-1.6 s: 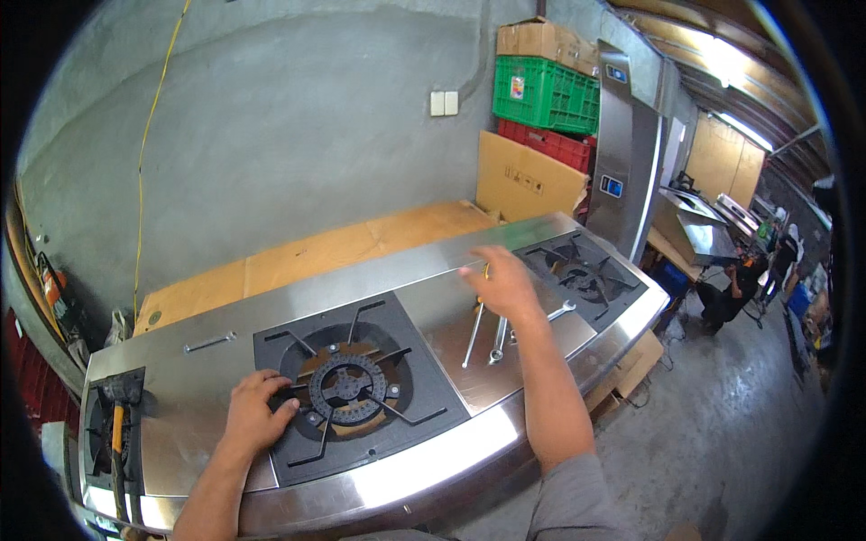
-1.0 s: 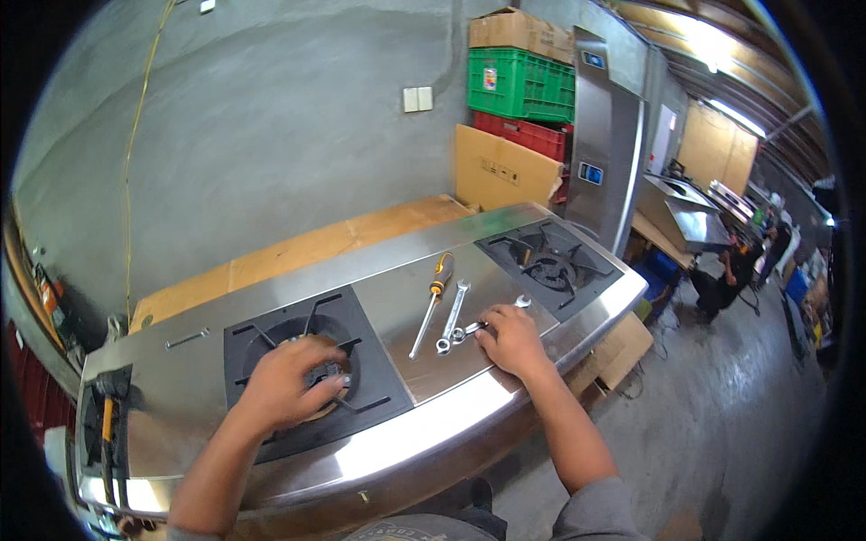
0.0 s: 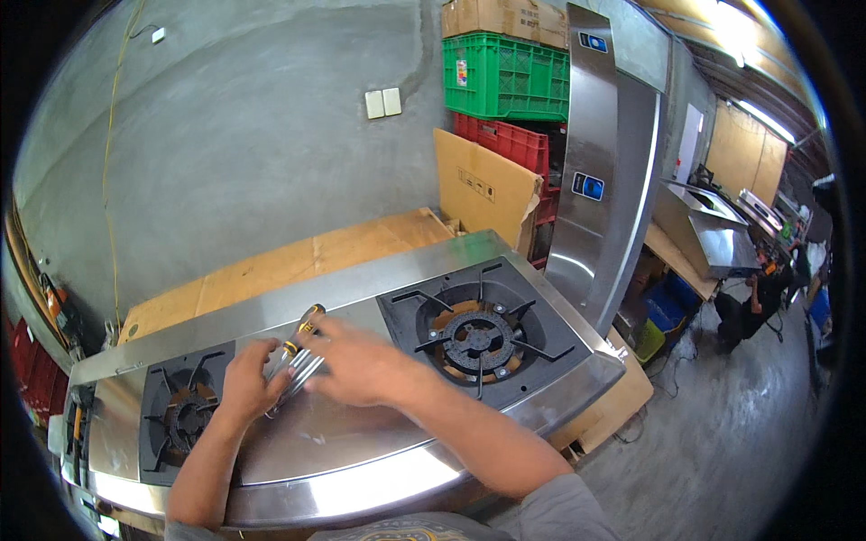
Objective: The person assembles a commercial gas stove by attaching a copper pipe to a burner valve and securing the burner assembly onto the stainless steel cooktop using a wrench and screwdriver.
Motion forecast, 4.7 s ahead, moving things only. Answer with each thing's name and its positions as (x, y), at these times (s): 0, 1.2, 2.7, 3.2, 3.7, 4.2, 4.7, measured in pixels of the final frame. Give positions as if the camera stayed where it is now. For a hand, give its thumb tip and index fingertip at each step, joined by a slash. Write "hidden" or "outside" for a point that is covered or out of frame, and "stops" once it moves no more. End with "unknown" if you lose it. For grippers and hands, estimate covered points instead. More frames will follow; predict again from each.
black square burner assembly: (478, 338) (478, 338) (478, 338) (478, 338) (478, 338) (473, 342) (472, 316)
copper pipe with brass nut: hidden hidden (335, 523) outside hidden (524, 298) (524, 278)
yellow and black screwdriver: (296, 338) hidden hidden (282, 354) stops
silver combination wrench: (294, 368) (278, 380) stops
left hand: (290, 370)/(276, 347) (364, 434)/(334, 393) (337, 531)/(339, 532) outside unknown
right hand: (310, 382)/(304, 331) (512, 288)/(517, 278) unknown

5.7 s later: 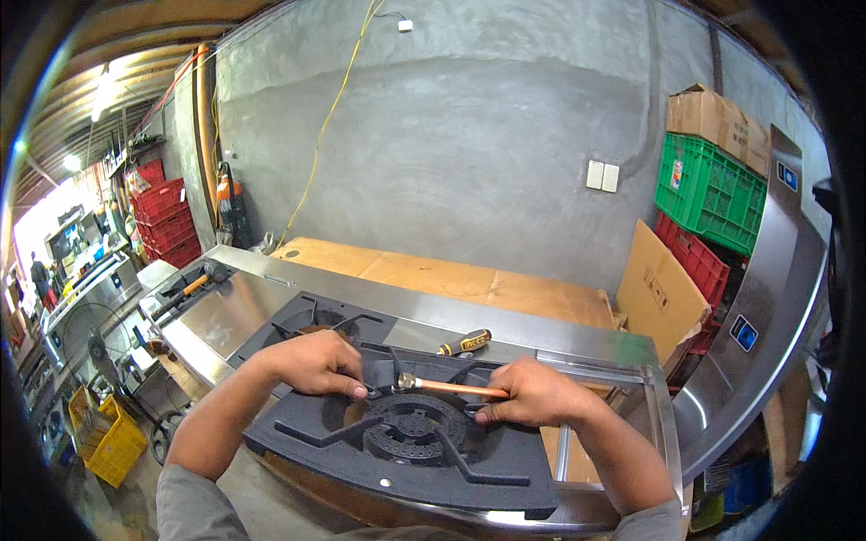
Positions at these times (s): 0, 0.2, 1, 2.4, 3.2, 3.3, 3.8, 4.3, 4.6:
black square burner assembly: (413, 427) (410, 425) (412, 423) (427, 421) (435, 427) (427, 426) (433, 416) (416, 427) (416, 432)
copper pipe with brass nut: (494, 392) (488, 399) (591, 430) (594, 379) (599, 408) (597, 411) stops
left hand: (362, 398)/(357, 389) (366, 401)/(359, 393) (252, 397)/(262, 369) (345, 342)/(358, 324) (387, 365)/(370, 352) (376, 365)/(357, 350) (448, 404)/(456, 367) (471, 437)/(482, 392) (459, 433)/(481, 388)
right hand: (477, 421)/(496, 409) (472, 421)/(490, 411) (559, 459)/(573, 422) (550, 368)/(556, 360) (571, 406)/(571, 396) (561, 409)/(562, 393) (563, 430)/(560, 414) (551, 430)/(551, 421) (559, 420)/(563, 408)

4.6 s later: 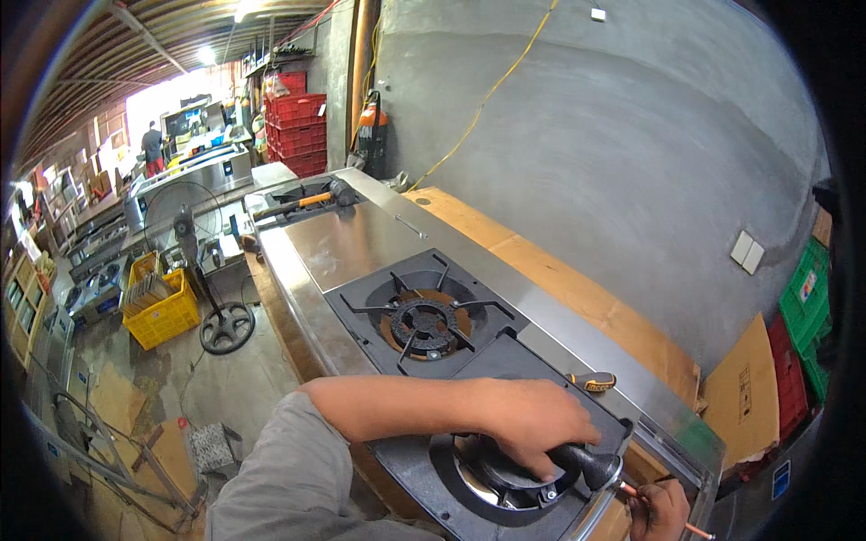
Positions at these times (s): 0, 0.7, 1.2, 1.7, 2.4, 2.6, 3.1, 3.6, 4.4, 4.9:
black square burner assembly: (506, 457) (529, 448) (523, 462) (542, 527) (544, 518) (543, 516) (535, 491) (533, 479) (525, 475) (525, 475)
copper pipe with brass nut: (663, 511) (657, 510) (669, 507) outside outside outside (677, 539) (677, 529) (652, 507) (652, 507)
silver combination wrench: hidden hidden hidden (516, 399) (544, 397) (530, 390) (465, 376) (441, 343) (631, 441) (605, 483)
silver combination wrench: hidden hidden hidden (511, 410) (550, 409) (532, 401) (464, 388) (442, 352) (695, 479) (717, 533)
left hand: (551, 480)/(592, 441) (524, 456)/(540, 431) (530, 454)/(540, 425) (581, 516)/(591, 489) (494, 409)/(514, 383) (482, 400)/(489, 375) (431, 395)/(425, 374) (406, 350)/(396, 338) (567, 467)/(561, 454) (574, 453)/(589, 445)
right hand: (633, 500)/(644, 489) (613, 502)/(624, 491) (623, 498)/(634, 488) outside/(671, 511) outside/(635, 524) outside/(636, 523) (591, 529)/(621, 496) (587, 518)/(617, 483) (680, 484)/(662, 438) (713, 495)/(736, 447)

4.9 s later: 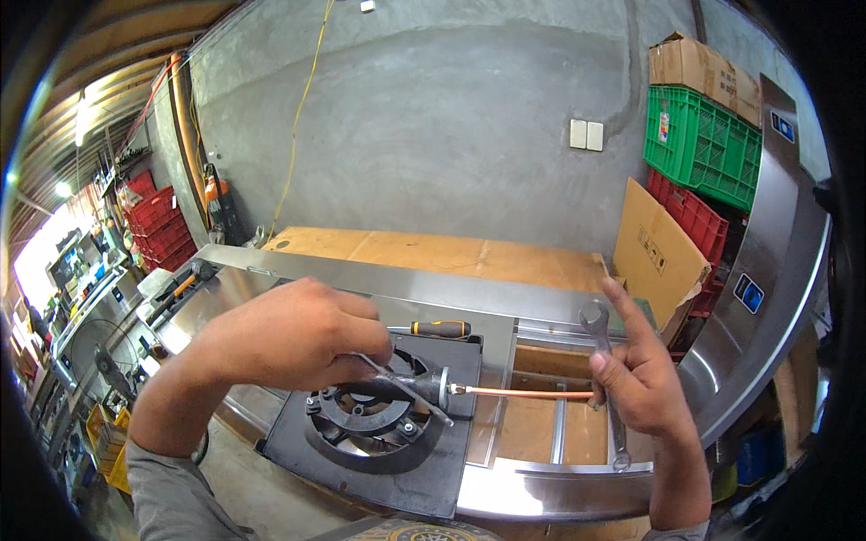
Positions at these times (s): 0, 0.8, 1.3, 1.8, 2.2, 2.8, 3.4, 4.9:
silver combination wrench: (399, 384) (365, 350) (350, 336) (442, 355) (457, 368) (429, 369) (446, 363) (453, 361)
silver combination wrench: (610, 388) (518, 432) (415, 403) (599, 410) (523, 448) (473, 468) (498, 331) (462, 457)
left hand: (364, 370)/(374, 358) (359, 355)/(366, 354) (378, 356)/(372, 339) (450, 390)/(451, 381) (462, 395)/(458, 384) (450, 397)/(447, 383) (458, 396)/(462, 380) (461, 396)/(459, 382)
right hand: (598, 352)/(598, 296) (503, 414)/(515, 373) (406, 411)/(420, 370) (536, 391)/(546, 350) (481, 439)/(485, 421) (464, 446)/(469, 434) (478, 352)/(493, 345) (462, 473)/(461, 453)

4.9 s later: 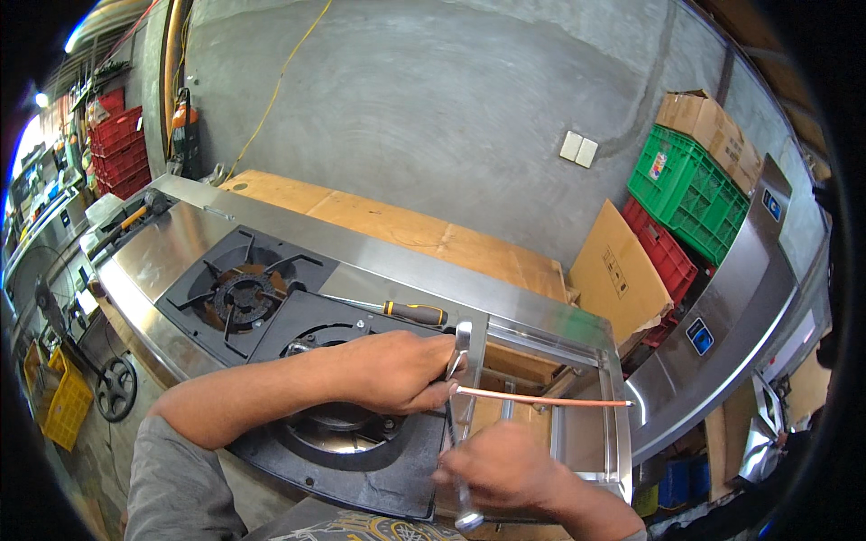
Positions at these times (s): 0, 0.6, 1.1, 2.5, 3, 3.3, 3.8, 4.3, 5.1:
silver combination wrench: (456, 360) (460, 360) (456, 348) (465, 356) (466, 334) (463, 327) (460, 329) (465, 330) (468, 322)
silver combination wrench: (457, 463) (544, 399) (452, 463) (494, 458) (477, 449) (495, 319) (544, 323) (445, 466) (489, 320)
left hand: (447, 393)/(446, 377) (447, 391)/(445, 374) (450, 389)/(449, 372) (451, 392)/(451, 371) (453, 386)/(449, 365) (452, 380)/(445, 359) (455, 380)/(450, 359) (453, 379)/(444, 362) (457, 370)/(446, 356)
right hand: (446, 474)/(447, 455) (500, 408)/(509, 396) (434, 484)/(444, 468) (471, 472)/(490, 457) (449, 461)/(461, 446) (481, 316)/(481, 322) (535, 317)/(532, 318) (433, 485)/(439, 477) (479, 315)/(488, 296)

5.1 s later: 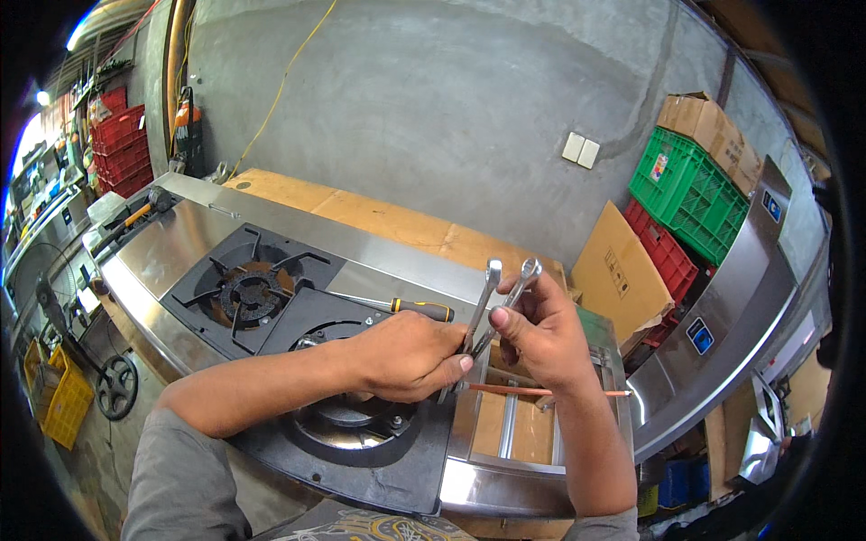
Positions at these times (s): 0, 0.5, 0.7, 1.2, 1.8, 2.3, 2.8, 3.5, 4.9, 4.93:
silver combination wrench: (476, 319) (471, 326) (463, 317) (465, 322) (472, 312) (465, 316) (461, 302) hidden (462, 346) (460, 349)
silver combination wrench: (498, 316) (488, 300) (554, 322) (442, 465) (452, 462) (493, 357) (479, 375) hidden (488, 354) (484, 358)
left hand: (466, 366)/(455, 353) (462, 377)/(452, 361) (464, 370)/(451, 358) (463, 370)/(454, 356) (463, 369)/(451, 351) (461, 378)/(450, 354) (476, 395)/(468, 322) (467, 394)/(478, 359) (487, 377)/(463, 363) (486, 378)/(464, 363)
right hand: (488, 311)/(496, 294) (488, 274)/(488, 271) (541, 319)/(539, 304) (441, 503)/(427, 499) (439, 499)/(443, 484) (482, 355)/(498, 275) (436, 318)/(477, 252) (382, 331)/(462, 287) (495, 218)/(479, 244) (490, 219)/(474, 244)

